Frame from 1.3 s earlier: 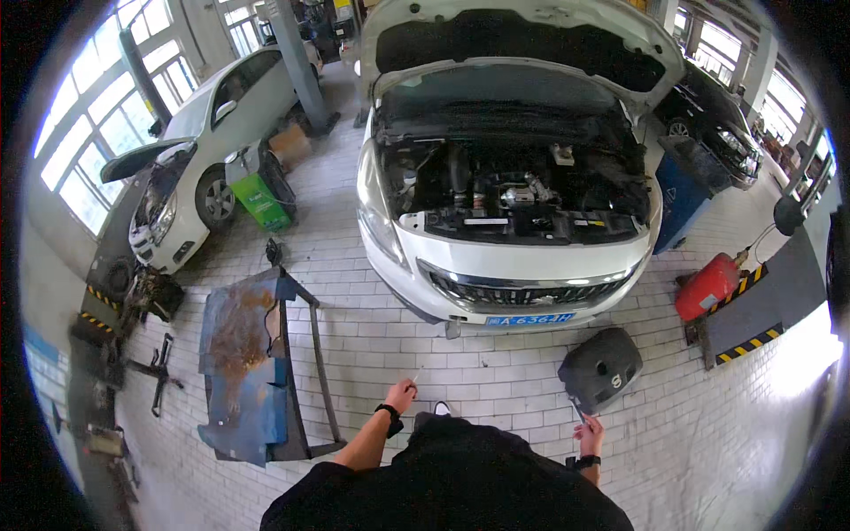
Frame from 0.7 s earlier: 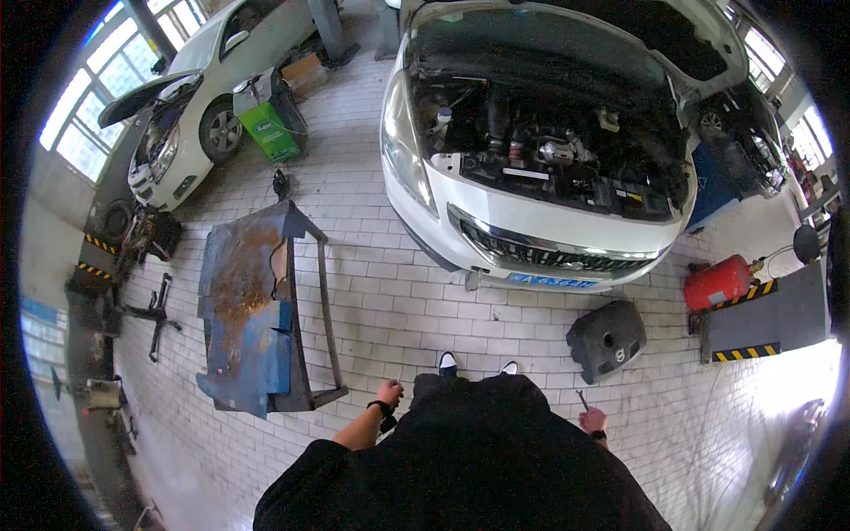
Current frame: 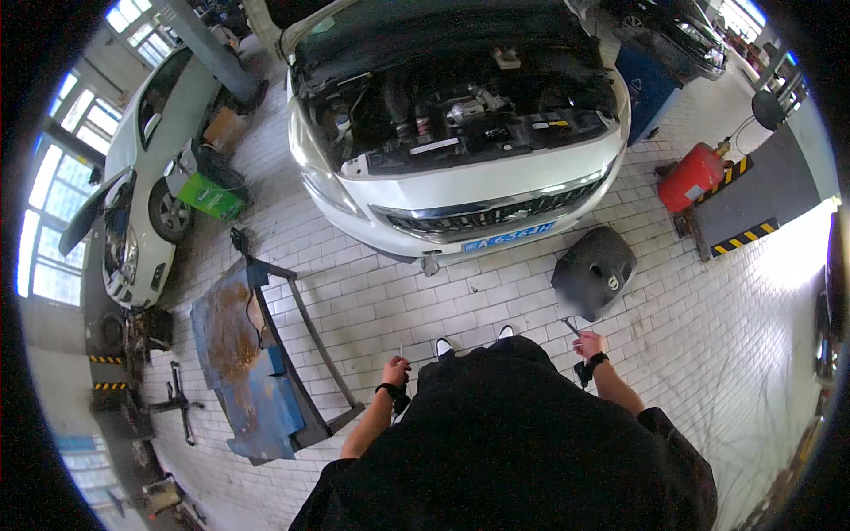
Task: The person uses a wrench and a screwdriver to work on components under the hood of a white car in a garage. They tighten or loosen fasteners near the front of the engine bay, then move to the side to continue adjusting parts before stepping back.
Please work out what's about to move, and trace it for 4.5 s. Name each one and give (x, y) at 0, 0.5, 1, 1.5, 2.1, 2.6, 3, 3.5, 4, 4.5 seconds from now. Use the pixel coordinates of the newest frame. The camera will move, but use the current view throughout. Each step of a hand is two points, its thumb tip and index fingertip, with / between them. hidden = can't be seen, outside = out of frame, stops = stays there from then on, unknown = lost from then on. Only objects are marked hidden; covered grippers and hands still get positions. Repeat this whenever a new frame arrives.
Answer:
silver wrench: (572, 328) (573, 335) (596, 340) (579, 293) (539, 287) (477, 252) (391, 207) (381, 183) (376, 185) (373, 202)
black-handled screwdriver: (401, 356) (396, 358) (421, 327) (399, 394) (348, 364) (345, 371) (303, 343) (287, 290) (272, 225) (287, 231)
left hand: (404, 360)/(407, 360) (408, 366)/(399, 353) (427, 334)/(421, 329) (407, 395)/(408, 405) (358, 366)/(361, 376) (353, 372)/(354, 380) (309, 346)/(311, 354) (292, 292)/(291, 302) (276, 228)/(271, 236) (287, 233)/(282, 238)
right hand: (580, 335)/(578, 330) (577, 346)/(575, 342) (593, 347)/(589, 353) (578, 301)/(579, 310) (540, 299)/(542, 306) (482, 259)/(487, 271) (399, 216)/(402, 219) (381, 184)/(385, 186) (375, 192)/(381, 193) (370, 212)/(376, 214)

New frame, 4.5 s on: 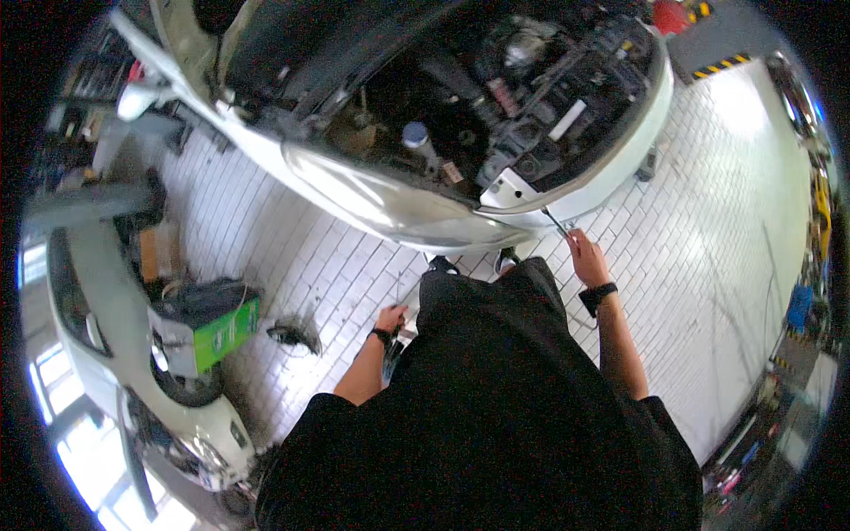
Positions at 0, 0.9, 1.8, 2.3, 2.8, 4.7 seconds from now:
silver wrench: (558, 224) (597, 366) (637, 394) (662, 356) (733, 295) (718, 163)
black-handled screwdriver: (401, 303) (520, 250) (665, 230) (671, 231) (706, 215) (709, 232)
left hand: (406, 307)/(403, 315) (521, 266)/(507, 272) (661, 242)/(655, 243) (670, 243)/(666, 244) (708, 225)/(704, 229) (712, 232)/(711, 238)
right hand: (571, 239)/(572, 236) (593, 370)/(588, 368) (634, 397)/(632, 393) (656, 356)/(655, 355) (733, 295)/(730, 295) (720, 166)/(719, 169)

